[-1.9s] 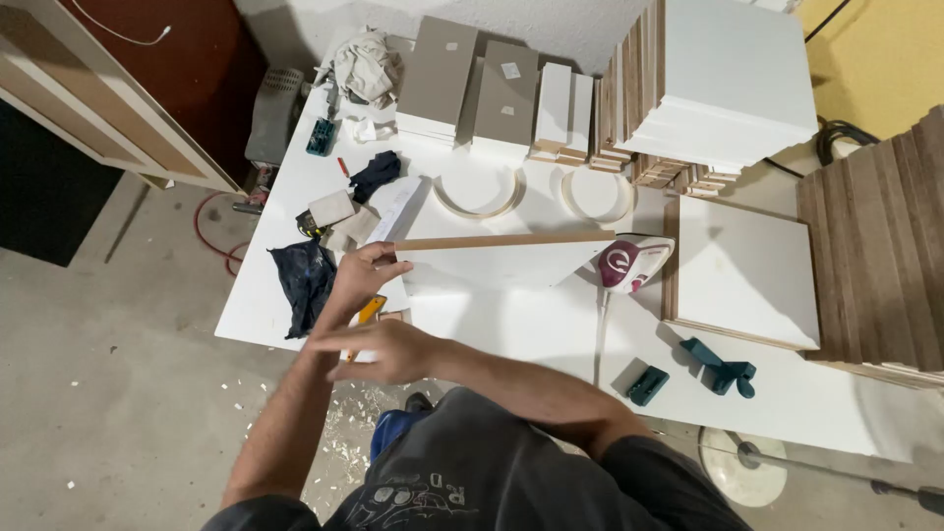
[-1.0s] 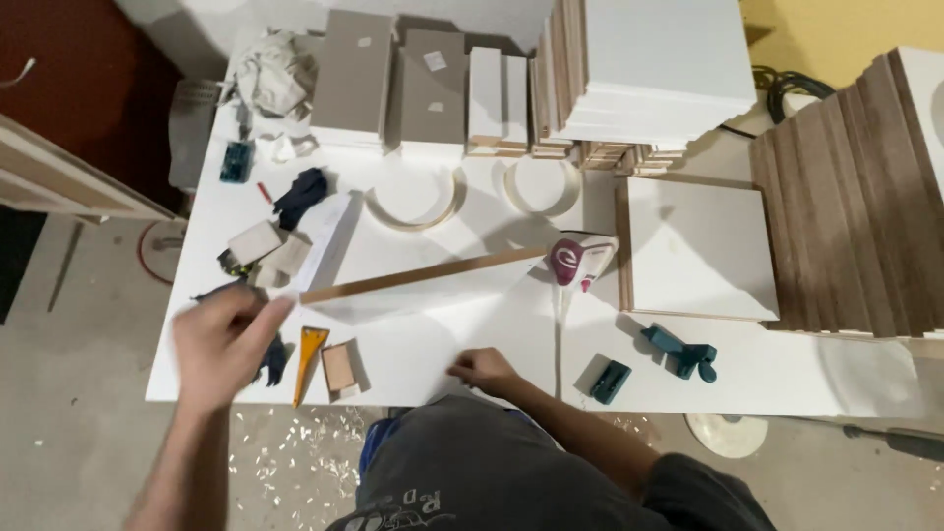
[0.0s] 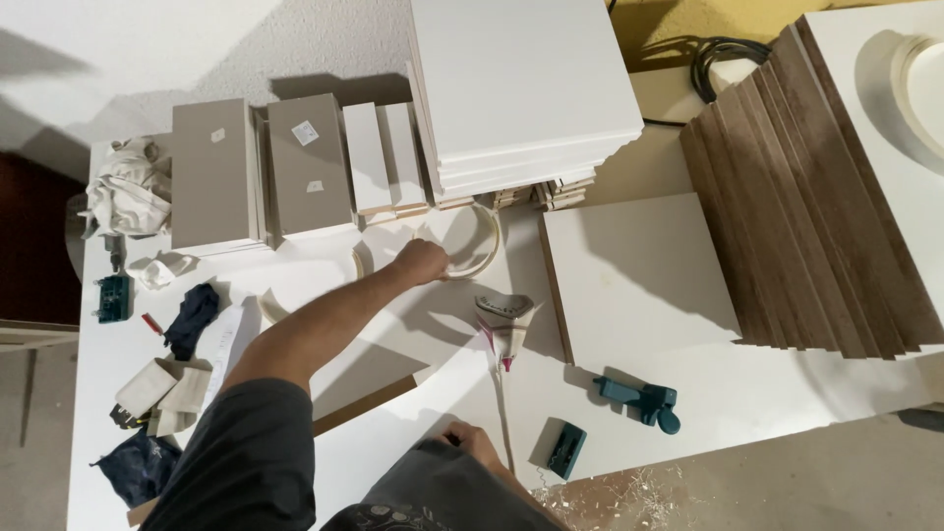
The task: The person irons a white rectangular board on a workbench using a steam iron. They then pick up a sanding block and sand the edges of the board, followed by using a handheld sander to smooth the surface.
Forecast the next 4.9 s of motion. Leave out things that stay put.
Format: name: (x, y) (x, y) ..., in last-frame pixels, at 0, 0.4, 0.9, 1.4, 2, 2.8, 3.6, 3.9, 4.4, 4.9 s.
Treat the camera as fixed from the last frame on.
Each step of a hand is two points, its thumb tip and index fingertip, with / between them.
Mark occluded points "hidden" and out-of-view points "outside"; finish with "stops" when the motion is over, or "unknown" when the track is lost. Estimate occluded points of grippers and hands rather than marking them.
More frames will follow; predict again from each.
white rectangular board: (354, 420) (354, 420) (354, 420) (354, 420) (354, 420) (354, 420) (323, 413) (329, 414) (328, 419) (324, 433)
white edge banding strip: (460, 271) (397, 278) outside (329, 496) (293, 414) (303, 407) (324, 398) (328, 403) (314, 395) (320, 404)
folded printed paper sheet: (236, 336) (236, 336) (236, 336) (236, 336) (236, 336) (236, 336) (227, 345) (244, 342) (313, 408) (296, 366)
left hand: (447, 280)/(434, 272) (388, 274)/(375, 281) outside outside (152, 487)/(152, 471) (143, 492)/(149, 474) (226, 379)/(209, 363) (225, 361)/(233, 354) (279, 435)/(293, 416) (275, 396)/(282, 374)
right hand: (434, 439)/(435, 445) (440, 432)/(449, 442) (421, 482)/(389, 459) (447, 422)/(450, 429) (427, 337)/(430, 333) (435, 331)/(438, 323) (442, 343)/(441, 337) (444, 346)/(442, 339) (423, 354)/(428, 344) (422, 360)/(425, 349)

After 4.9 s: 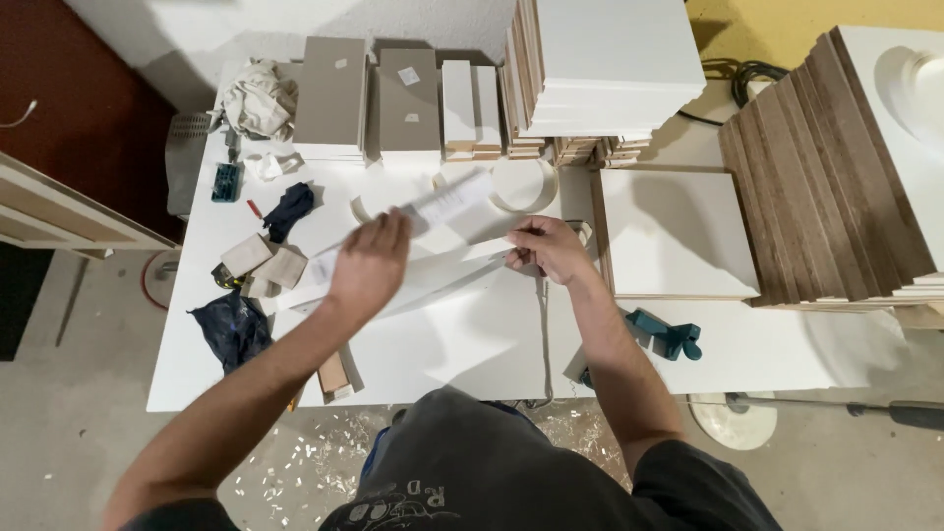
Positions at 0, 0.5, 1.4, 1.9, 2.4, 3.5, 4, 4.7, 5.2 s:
white rectangular board: (416, 292) (427, 289) (430, 289) (425, 291) (411, 282) (412, 275) (400, 280) (403, 279) (379, 288)
folded printed paper sheet: (406, 229) (423, 262) (436, 261) (437, 262) (428, 265) (422, 275) (432, 264) (459, 268) (429, 270)
purple and white steam iron: (541, 260) (541, 260) (541, 260) (541, 260) (541, 260) (556, 231) (564, 215) (525, 219) (426, 246)
left hand: (396, 239)/(403, 223) (439, 293)/(432, 266) (441, 264)/(445, 261) (448, 262)/(453, 260) (394, 272)/(406, 270) (450, 258)/(452, 259) (457, 252)/(460, 252) (435, 264)/(436, 253) (319, 295)/(320, 281)
right hand: (509, 240)/(509, 235) (511, 231)/(511, 225) (519, 233)/(518, 229) (503, 251)/(501, 242) (505, 245)/(502, 237) (541, 260)/(554, 258) (554, 199)/(583, 202) (505, 209)/(541, 197) (399, 244)/(439, 222)

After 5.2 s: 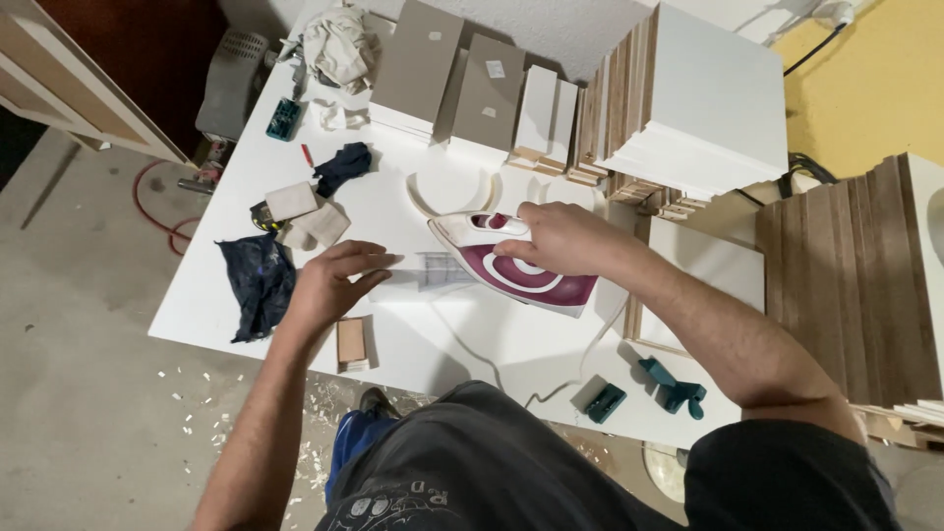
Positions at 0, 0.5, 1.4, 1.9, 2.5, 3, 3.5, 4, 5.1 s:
folded printed paper sheet: (443, 270) (443, 270) (443, 270) (443, 270) (443, 270) (443, 270) (443, 270) (452, 257) (416, 281)
purple and white steam iron: (516, 258) (479, 275) (766, 295) (546, 282) (486, 287) (729, 292) (708, 303) (516, 309) (71, 293)
left hand: (388, 274)/(394, 260) (376, 273)/(375, 262) (381, 276)/(382, 263) (376, 271)/(379, 260) (375, 272)/(378, 260) (379, 272)/(375, 261) (370, 272)/(362, 256) (422, 284)/(414, 280) (358, 278)/(363, 271)
right hand: (499, 251)/(533, 238) (482, 250)/(518, 239) (608, 256)/(634, 246) (509, 245)/(542, 233) (481, 253)/(516, 236) (606, 256)/(636, 247) (570, 255)/(598, 243) (507, 246)/(543, 236) (358, 252)/(408, 235)

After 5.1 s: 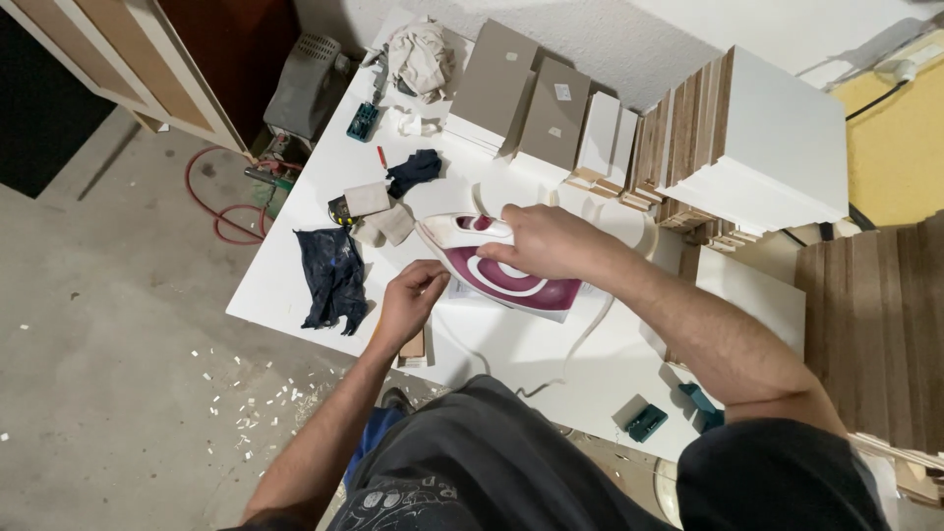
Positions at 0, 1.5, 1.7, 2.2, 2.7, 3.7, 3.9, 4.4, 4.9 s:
folded printed paper sheet: (460, 286) (473, 275) (461, 279) (465, 274) (460, 277) (451, 278) (458, 272) (500, 274) (509, 274)
purple and white steam iron: (501, 263) (551, 272) (524, 267) (536, 266) (523, 264) (524, 275) (554, 277) (649, 284) (719, 296)
left hand: (447, 277)/(450, 271) (449, 279)/(448, 268) (450, 278)/(447, 267) (448, 278)/(447, 266) (450, 277)/(448, 264) (453, 289)/(451, 283) (463, 281)/(465, 284) (509, 279)/(509, 287) (511, 283)/(509, 289)
right hand: (480, 252)/(517, 241) (535, 261)/(568, 251) (506, 260)/(540, 246) (516, 263)/(550, 247) (503, 261)/(538, 248) (504, 264)/(537, 250) (536, 266)/(565, 255) (633, 275)/(653, 260) (704, 286)/(717, 274)

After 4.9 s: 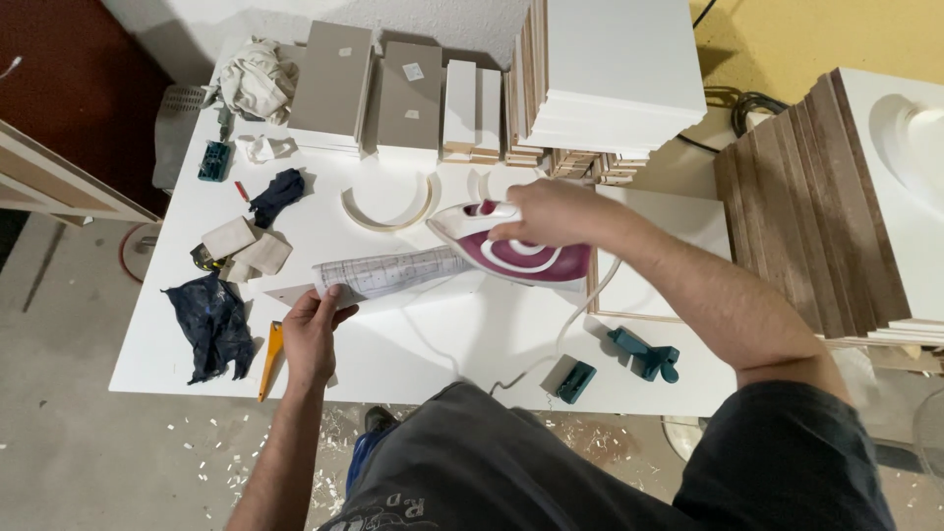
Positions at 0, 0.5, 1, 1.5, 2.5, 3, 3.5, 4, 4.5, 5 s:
folded printed paper sheet: (401, 270) (376, 239) (355, 208) stops
purple and white steam iron: (513, 242) (568, 239) (557, 254) (557, 252) (532, 260) stops
small wooden sanding block: (307, 365) (307, 365) (307, 365) (306, 348) (513, 257) (472, 239) (311, 265) (280, 275) (481, 241) (500, 242)
left hand: (335, 285)/(340, 292) (293, 234)/(300, 241) (204, 252)/(190, 273) (314, 356)/(290, 346) (310, 318)/(250, 289) (323, 293)/(299, 280) (333, 297)/(311, 285) (339, 295)/(318, 284) (325, 293)/(300, 284) (314, 293)/(290, 285)
right hand: (488, 236)/(520, 218) (563, 266)/(588, 265) (544, 274)/(564, 281) (545, 276)/(558, 281) (517, 281)/(506, 240) (469, 270)/(475, 234) (319, 296)/(321, 262) (288, 304)/(283, 265) (475, 271)/(482, 232) (503, 267)/(490, 231)

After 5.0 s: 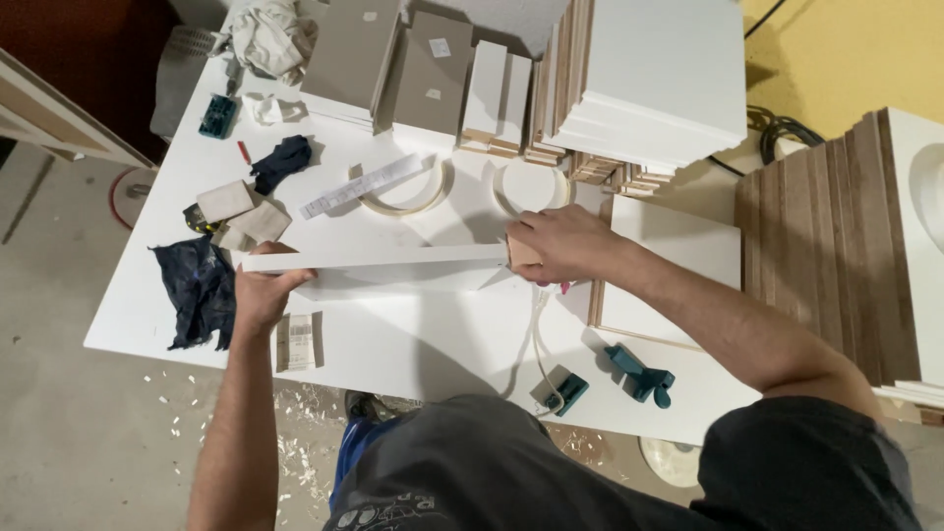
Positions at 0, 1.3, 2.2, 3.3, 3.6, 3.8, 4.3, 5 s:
white rectangular board: (389, 271) (417, 268) (390, 274) (419, 273) (378, 273) (376, 276) (381, 267) (381, 268)
white edge banding strip: (383, 255) (383, 255) (383, 255) (383, 255) (383, 255) (383, 255) (359, 253) (364, 245)
small wooden sanding block: (522, 248) (357, 266) (511, 249) (285, 269) (414, 261) (495, 254) (571, 338) (571, 344)
left hand: (317, 273)/(292, 261) (332, 273)/(312, 262) (319, 276)/(299, 261) (336, 274)/(320, 265) (329, 277)/(306, 266) (326, 278)/(304, 263) (310, 268)/(297, 261) (293, 277)/(274, 257)
right hand: (521, 273)/(511, 233) (345, 285)/(343, 241) (507, 275)/(508, 241) (254, 295)/(252, 247) (407, 283)/(403, 247) (491, 277)/(494, 246) (559, 348)/(562, 337) (640, 349)/(631, 357)

